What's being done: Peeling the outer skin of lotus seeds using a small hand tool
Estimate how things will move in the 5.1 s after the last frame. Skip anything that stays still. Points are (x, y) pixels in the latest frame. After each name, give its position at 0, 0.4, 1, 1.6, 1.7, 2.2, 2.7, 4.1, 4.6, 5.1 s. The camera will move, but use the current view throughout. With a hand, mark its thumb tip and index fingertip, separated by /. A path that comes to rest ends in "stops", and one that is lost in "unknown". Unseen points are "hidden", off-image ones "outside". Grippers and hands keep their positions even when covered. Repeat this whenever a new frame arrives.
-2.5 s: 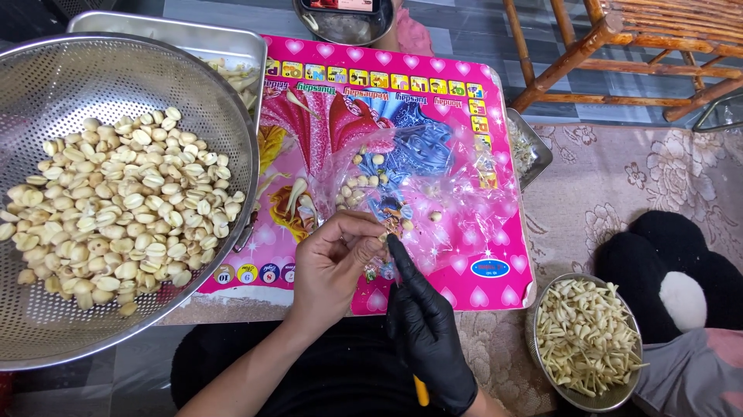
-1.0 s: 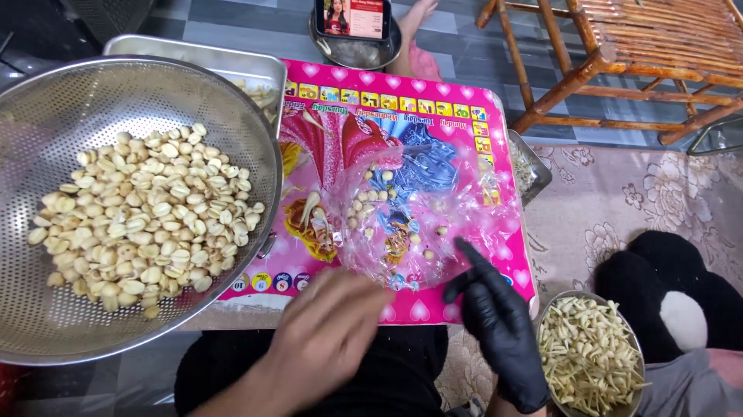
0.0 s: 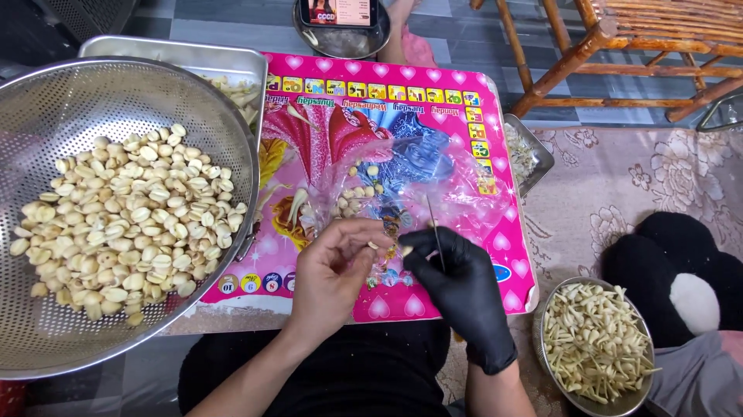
small knife with yellow handle: (445, 266) (444, 283) (437, 277) (437, 288) (435, 285) (448, 289) (442, 276) (416, 320) (407, 316) (402, 312)
pale lotus seed: (406, 250) (402, 259) (398, 284) (393, 286) (396, 284) hidden hidden hidden hidden hidden
pale lotus seed: hidden hidden hidden hidden hidden hidden hidden (372, 248) (361, 254) (358, 258)
left hand: (372, 255)/(380, 223) (389, 259)/(397, 257) (388, 289)/(389, 294) (383, 298)/(394, 292) (387, 294)/(396, 290) (366, 290)/(375, 298) (180, 251)/(170, 214) (373, 258)/(375, 241) (366, 270)/(365, 249) (361, 270)/(364, 254)
right hand: (410, 261)/(404, 243) (407, 273)/(406, 254) (402, 296)/(394, 281) (403, 285)/(397, 277) (408, 280)/(405, 271) (420, 273)/(403, 240) (416, 276)/(402, 247) (404, 293)/(383, 248) (393, 299)/(376, 252) (389, 306)/(372, 255)

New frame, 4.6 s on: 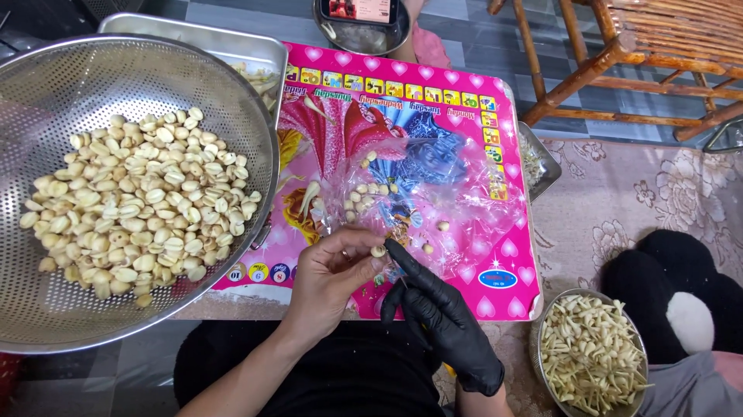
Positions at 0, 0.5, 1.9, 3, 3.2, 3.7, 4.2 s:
small knife with yellow handle: (420, 315) (416, 311) (422, 317) (456, 328) (426, 325) (430, 329) (438, 335)
pale lotus seed: (378, 250) (375, 254) (367, 246) (404, 249) (394, 252) (394, 255) (386, 242)
left hand: (382, 266)/(383, 245) (377, 266)/(381, 250) (374, 257)/(368, 247) (404, 262)/(413, 250) (386, 260)/(396, 247) (391, 264)/(395, 251) (383, 253)/(389, 238)
right hand: (407, 297)/(392, 249) (404, 304)/(389, 252) (402, 296)/(385, 250) (448, 306)/(433, 254) (419, 319)/(400, 271) (416, 308)/(401, 264) (426, 296)/(418, 246)

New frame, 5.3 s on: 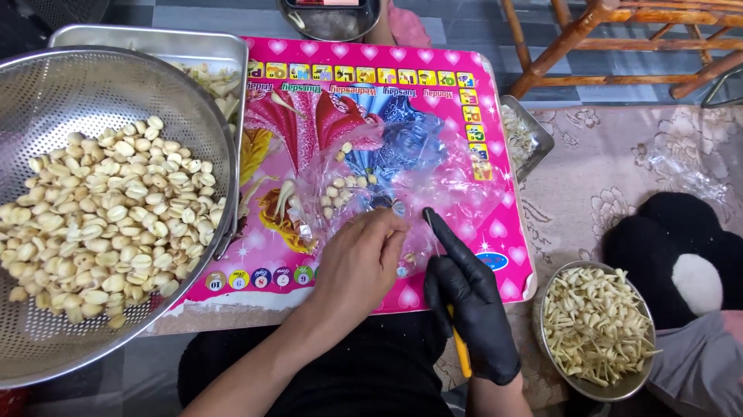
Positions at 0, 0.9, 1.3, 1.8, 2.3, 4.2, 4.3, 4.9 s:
small knife with yellow handle: (448, 303) (444, 324) (437, 327) (432, 330) (427, 340) (486, 286) (482, 285) (478, 297)
pale lotus seed: hidden (388, 239) (386, 249) (380, 258) (376, 265) hidden hidden hidden
pale lotus seed: (427, 215) (427, 215) (427, 215) (427, 215) (427, 215) (427, 215) (427, 215) (407, 233)
left hand: (397, 236)/(399, 227) (387, 247)/(389, 244) (389, 260)/(380, 256) (384, 271)/(381, 255) (381, 280)/(380, 259) (92, 220)/(85, 198) unknown
right hand: (439, 263)/(429, 214) (431, 296)/(404, 256) (419, 296)/(397, 250) (410, 305)/(390, 258) (409, 318)/(389, 270) (485, 250)/(502, 194) (484, 247)/(509, 194) (482, 263)/(475, 213)

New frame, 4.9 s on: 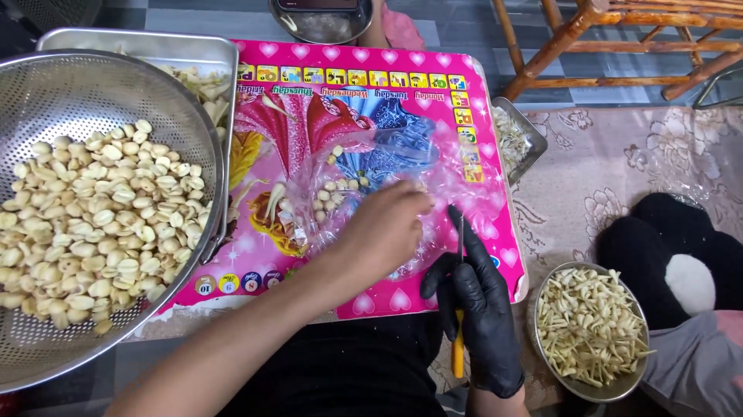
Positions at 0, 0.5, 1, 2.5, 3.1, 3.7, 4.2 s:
small knife with yellow handle: (460, 298) (398, 331) (408, 331) (416, 342) (408, 330) (396, 320) (400, 321)
pale lotus seed: (385, 239) (363, 258) (355, 255) (365, 270) (358, 256) (343, 262) (345, 272)
left hand: (408, 223)/(423, 211) (362, 272)/(362, 247) (341, 256)/(362, 242) (366, 285)/(372, 262) (352, 271)/(361, 242) (339, 270)/(359, 253) (344, 275)/(362, 265)
right hand: (462, 264)/(456, 213) (389, 316)/(375, 249) (397, 310)/(386, 247) (399, 316)/(379, 269) (398, 299)/(378, 252) (387, 318)/(372, 262) (391, 321)/(369, 274)

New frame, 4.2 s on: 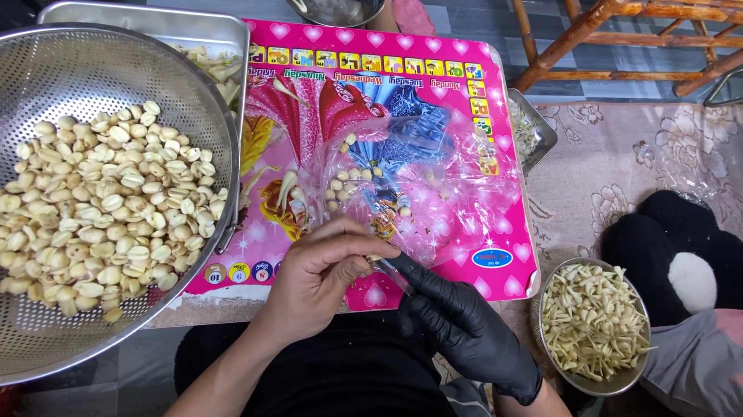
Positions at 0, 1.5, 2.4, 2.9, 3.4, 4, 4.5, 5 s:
small knife with yellow handle: (425, 310) (413, 311) (415, 322) (465, 293) (475, 273) (461, 203) (470, 215) (451, 278)
pale lotus seed: (374, 258) (362, 244) (375, 254) hidden hidden hidden hidden hidden
pale lotus seed: hidden hidden hidden hidden hidden hidden (447, 189) (416, 263)
left hand: (374, 261)/(394, 252) (353, 245)/(376, 235) (367, 254)/(386, 248) (284, 311)/(284, 290) (389, 238)/(397, 226) (376, 221)/(395, 215) (352, 254)/(364, 227) (404, 285)/(413, 256)
right hand: (416, 310)/(395, 262) (402, 301)/(394, 241) (401, 301)/(388, 252) (461, 251)/(452, 204) (466, 235)/(464, 188) (439, 187)/(452, 177) (450, 202)/(447, 173) (426, 264)/(418, 249)

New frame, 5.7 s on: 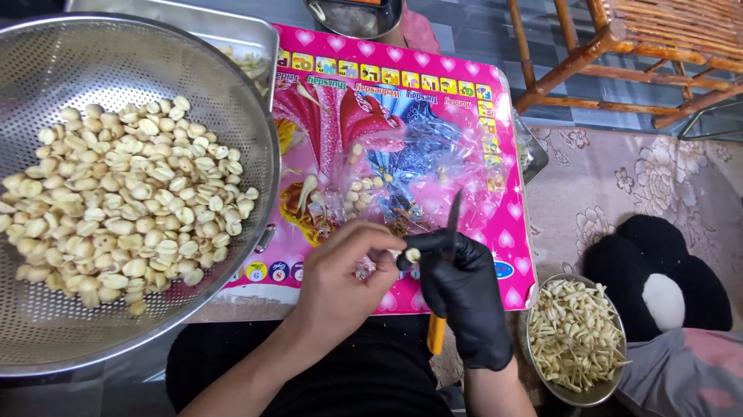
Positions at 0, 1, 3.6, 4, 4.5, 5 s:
small knife with yellow handle: (445, 273) (445, 275) hidden (602, 311) (475, 320) (410, 180)
pale lotus seed: (412, 255) (406, 248) hidden (377, 252) hidden hidden
left hand: (388, 262)/(400, 247) (403, 255)/(404, 249) (277, 373)/(279, 374) (366, 273)/(390, 245) (281, 349)/(296, 289) (340, 239)/(345, 190)

